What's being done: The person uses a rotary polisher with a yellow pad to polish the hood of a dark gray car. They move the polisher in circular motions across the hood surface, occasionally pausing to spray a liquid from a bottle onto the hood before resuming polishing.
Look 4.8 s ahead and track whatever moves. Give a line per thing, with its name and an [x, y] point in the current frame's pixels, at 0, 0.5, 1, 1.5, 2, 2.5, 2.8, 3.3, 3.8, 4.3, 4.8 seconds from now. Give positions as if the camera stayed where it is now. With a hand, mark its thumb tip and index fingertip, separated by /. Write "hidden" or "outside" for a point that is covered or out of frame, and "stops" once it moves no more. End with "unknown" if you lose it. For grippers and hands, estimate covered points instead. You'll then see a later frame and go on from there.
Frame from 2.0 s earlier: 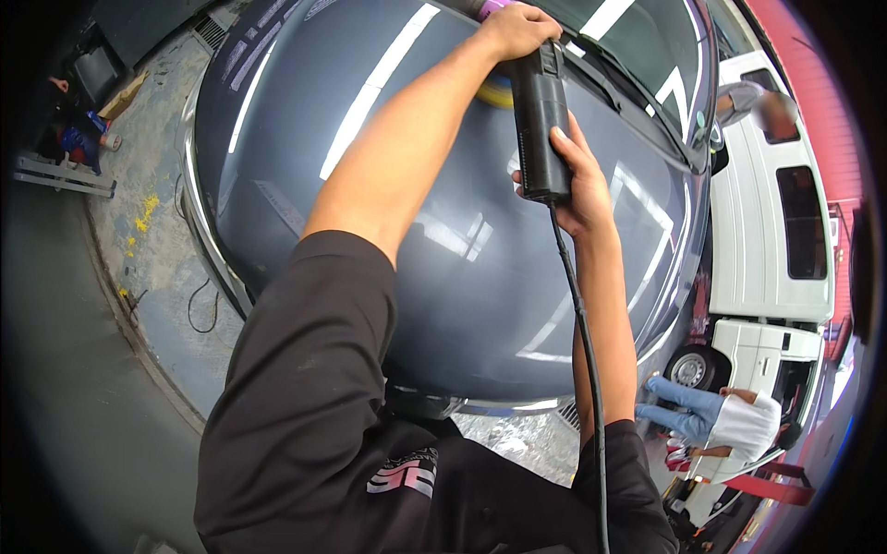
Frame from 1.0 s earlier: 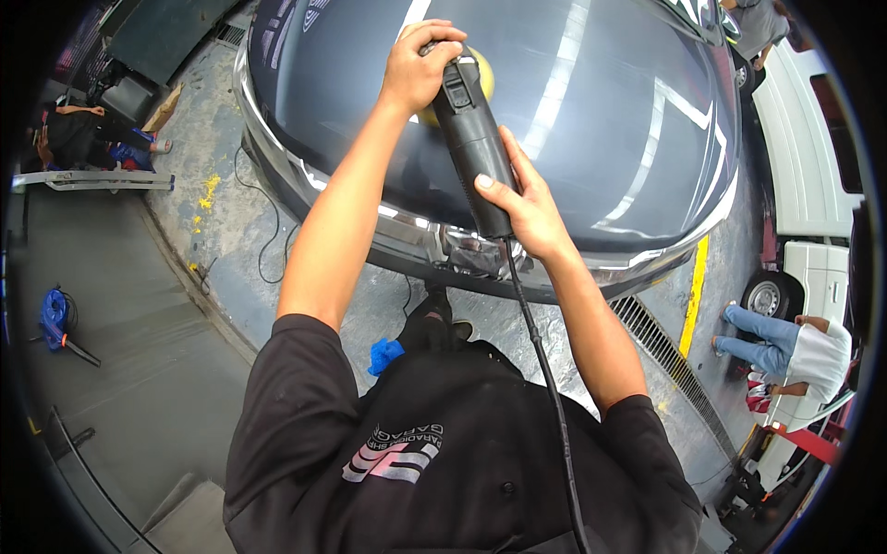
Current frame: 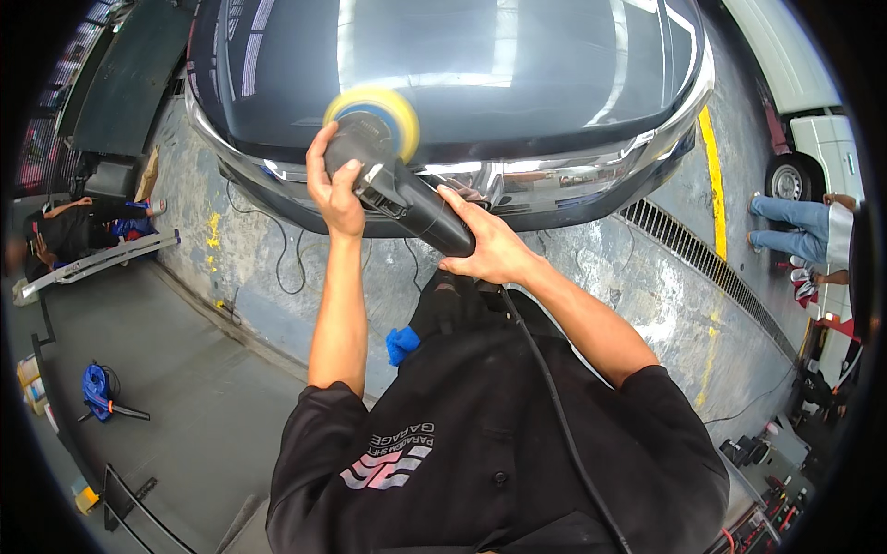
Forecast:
black rotary polisher with yellow pad: [394, 187] [401, 193] [444, 192] [468, 186] [462, 159] [443, 137] [424, 118] [433, 122] [441, 120] [418, 113] [446, 122]
left hand: [351, 162]/[334, 125] [362, 196]/[348, 161] [437, 206]/[420, 169] [473, 196]/[462, 160] [450, 146]/[451, 121] [425, 97]/[425, 87] [400, 71]/[402, 64] [419, 72]/[415, 66] [432, 70]/[429, 64] [398, 65]/[397, 60] [438, 72]/[433, 67]
right hand: [447, 266]/[443, 185] [475, 257]/[457, 193] [499, 262]/[498, 205] [511, 268]/[521, 207] [495, 266]/[512, 191] [470, 248]/[491, 171] [452, 228]/[470, 154] [450, 232]/[478, 158] [451, 232]/[484, 158] [442, 222]/[466, 145] [454, 236]/[484, 161]

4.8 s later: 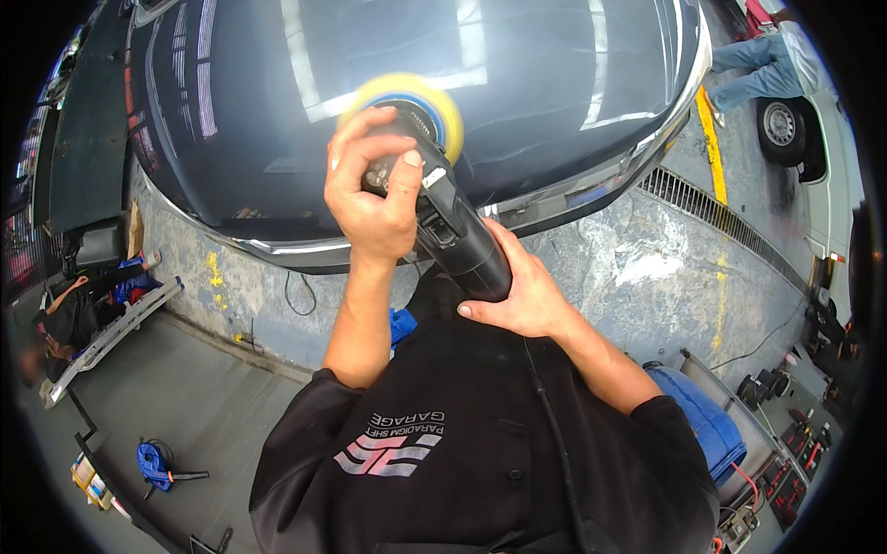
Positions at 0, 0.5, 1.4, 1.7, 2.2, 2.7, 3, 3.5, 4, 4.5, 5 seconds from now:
black rotary polisher with yellow pad: [437, 199] [424, 135] outside outside outside [458, 21] [484, 101] [517, 192] [532, 222] [568, 200] [582, 190]
left hand: [418, 153]/[409, 144] [384, 59]/[390, 51] outside outside outside outside [451, 0]/outside [497, 129]/[496, 107] [542, 209]/[539, 189] [607, 223]/[614, 211] [596, 156]/[593, 136]
right hand: [465, 312]/[483, 217] [460, 270]/[480, 157] outside outside outside [479, 77]/[493, 32] [505, 182]/[506, 113] [512, 300]/[538, 197] [538, 297]/[553, 225] [569, 274]/[581, 220] [580, 283]/[595, 208]

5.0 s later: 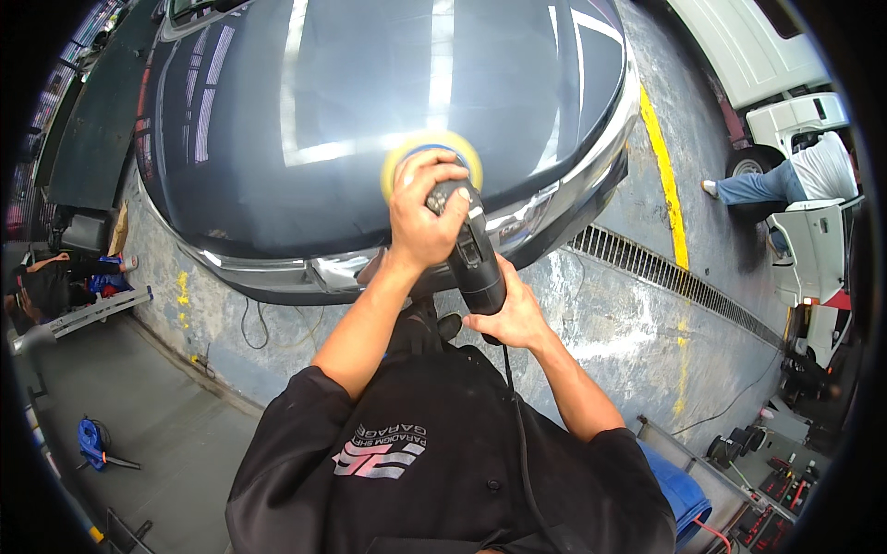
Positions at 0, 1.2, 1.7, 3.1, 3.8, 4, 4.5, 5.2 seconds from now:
black rotary polisher with yellow pad: [460, 229] outside outside [495, 216] [532, 219] [544, 205] [537, 106] outside
left hand: [461, 193]/[459, 175] outside outside [489, 176]/[491, 162] [565, 234]/[569, 224] [582, 225]/[587, 204] [532, 44]/[535, 39] outside
right hand: [467, 320]/[490, 252] outside [401, 8]/[430, 1] [494, 299]/[515, 235] [524, 300]/[537, 262] [540, 299]/[554, 265] [536, 173]/[553, 141] outside

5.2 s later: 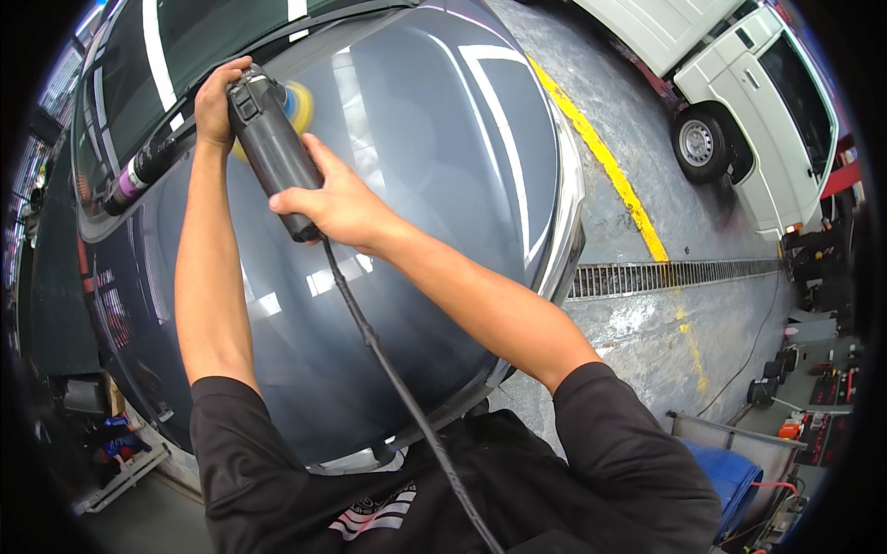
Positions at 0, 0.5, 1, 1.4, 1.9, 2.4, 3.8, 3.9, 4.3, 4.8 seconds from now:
black rotary polisher with yellow pad: [273, 141] [326, 131] [414, 227] [480, 317] [512, 372] [512, 344] [430, 70] [419, 61] [398, 55] [436, 75]
left hand: [231, 71]/[248, 59] [293, 48]/[309, 38] [374, 134]/[388, 124] [442, 244]/[450, 227] [504, 346]/[496, 330] [491, 303]/[491, 285] [375, 9]/[383, 5] [363, 4]/outside [339, 1]/outside [385, 13]/[391, 9]
right hand: [276, 203]/[307, 140] [324, 188]/[363, 137] [433, 330]/[451, 239] [502, 412]/[502, 321] [531, 442]/[531, 372] [532, 422]/[534, 346] [478, 93]/[458, 71] [470, 77]/[445, 59] [449, 57]/[426, 49] [488, 93]/[464, 80]

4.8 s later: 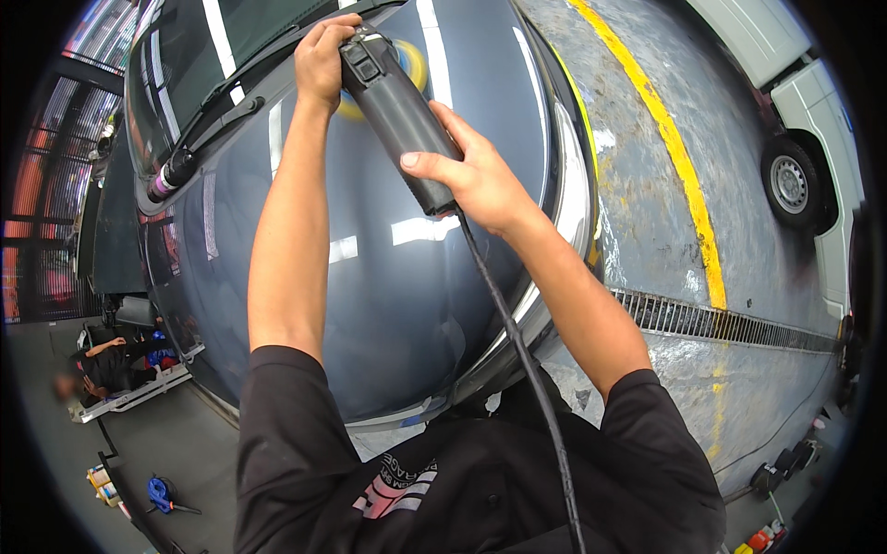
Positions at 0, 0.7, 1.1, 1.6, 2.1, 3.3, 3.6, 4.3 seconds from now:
black rotary polisher with yellow pad: [391, 108] [397, 128] [410, 185] [421, 317] [410, 265] [422, 340] [427, 375] [425, 412]
left hand: [343, 29]/[357, 19] [347, 38]/[361, 25] [358, 85]/[368, 75] [372, 227]/[379, 207] [354, 163]/[364, 147] [377, 259]/[384, 242] [388, 328]/[393, 310] [404, 404]/[402, 386]
right hand: [404, 159]/[426, 111] [403, 193]/[444, 127] [421, 273]/[453, 187] [435, 412]/[466, 312] [425, 363]/[456, 265] [438, 436]/[469, 338] [451, 458]/[475, 374] [455, 463]/[477, 409]

